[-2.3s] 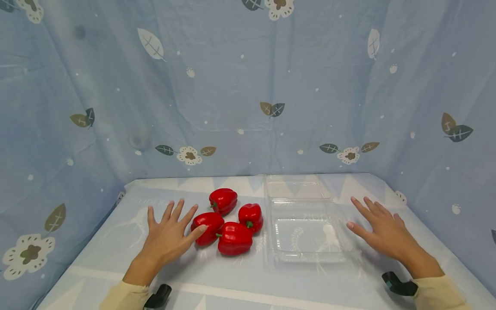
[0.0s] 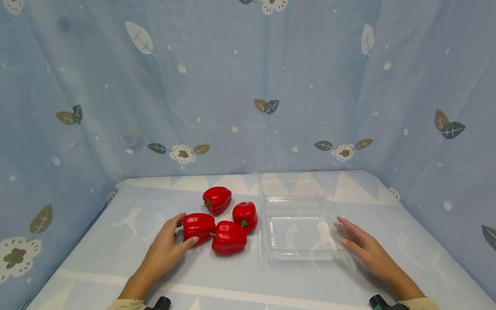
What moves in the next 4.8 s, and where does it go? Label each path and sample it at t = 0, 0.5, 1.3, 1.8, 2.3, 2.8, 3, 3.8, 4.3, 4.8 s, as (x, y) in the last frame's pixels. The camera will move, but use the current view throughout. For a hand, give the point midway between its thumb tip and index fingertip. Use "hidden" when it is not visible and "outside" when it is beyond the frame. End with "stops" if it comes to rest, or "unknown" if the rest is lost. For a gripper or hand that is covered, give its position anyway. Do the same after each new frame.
red bell pepper: (199, 229) (196, 227) (190, 219) (192, 211) (200, 202) (212, 198) (218, 198) (231, 199) (244, 198) (253, 197)
left hand: (189, 227) (186, 224) (180, 214) (182, 204) (189, 195) (201, 189) (207, 189) (224, 190) (239, 188) (250, 188)
right hand: (339, 229) (338, 229) (338, 230) (337, 228) (334, 227) (331, 226) (331, 227) (329, 228) stops

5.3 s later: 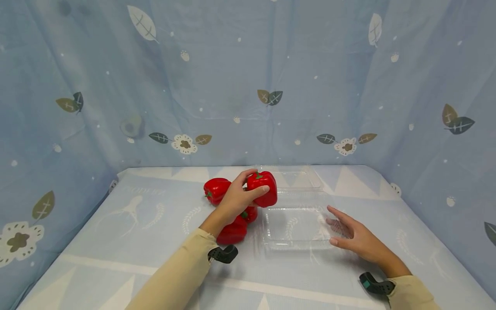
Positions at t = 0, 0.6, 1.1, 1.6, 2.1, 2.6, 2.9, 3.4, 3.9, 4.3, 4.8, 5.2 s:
red bell pepper: (263, 189) (269, 192) (275, 192) (281, 194) (288, 196) (291, 198) (293, 198) (297, 201) (298, 200) (301, 199) (304, 203) (306, 204)
left hand: (260, 179) (269, 183) (273, 185) (283, 185) (289, 191) (293, 191) (295, 192) (299, 195) (305, 197) (309, 197) (306, 203) (307, 201)

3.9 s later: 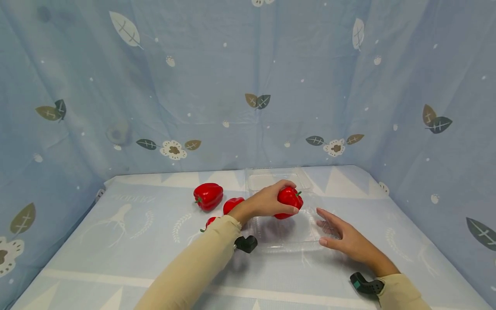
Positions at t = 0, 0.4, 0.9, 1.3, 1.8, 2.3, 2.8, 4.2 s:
red bell pepper: (288, 202) (291, 201) (294, 205) (296, 206) (298, 208) (299, 209) stops
left hand: (294, 200) (298, 199) (296, 204) (297, 203) (299, 206) (301, 207) stops

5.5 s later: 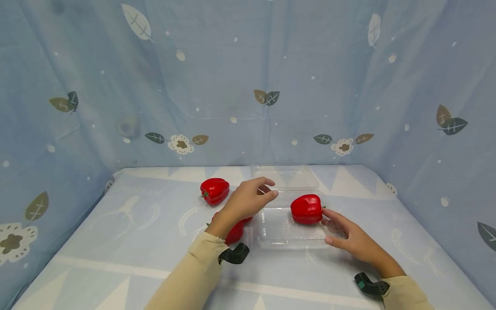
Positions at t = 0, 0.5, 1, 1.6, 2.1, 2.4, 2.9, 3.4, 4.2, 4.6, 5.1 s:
red bell pepper: (229, 228) (229, 228) (229, 228) (225, 228) (226, 228) (226, 229) (220, 221) (219, 217) (221, 217) (223, 216) (227, 216)
left hand: (275, 191) (254, 203) (232, 208) (225, 218) (221, 222) (221, 225) (219, 218) (216, 213) (218, 212) (220, 211) (225, 211)

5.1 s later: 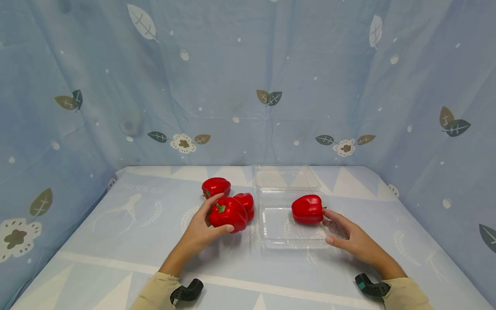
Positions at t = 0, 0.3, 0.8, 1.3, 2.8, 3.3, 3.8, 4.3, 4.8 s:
red bell pepper: (229, 215) (233, 212) (238, 204) (238, 198) (256, 192) (263, 193) (263, 191) stops
left hand: (226, 210) (229, 206) (235, 197) (237, 190) (256, 184) (262, 183) (263, 183) (262, 175) (262, 174)

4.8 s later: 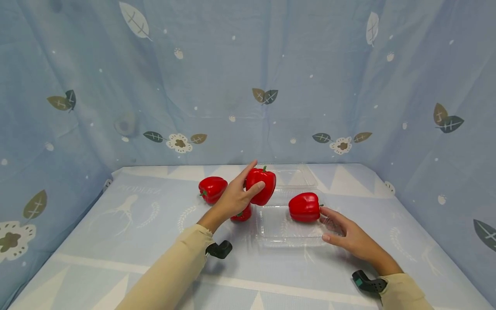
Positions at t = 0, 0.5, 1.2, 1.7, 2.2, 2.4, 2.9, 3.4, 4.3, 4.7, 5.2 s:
red bell pepper: (260, 187) (262, 187) (268, 186) (270, 189) (271, 194) (272, 197) (272, 201) stops
left hand: (259, 173) (261, 176) (266, 179) (270, 184) (274, 192) (276, 195) (278, 200) stops

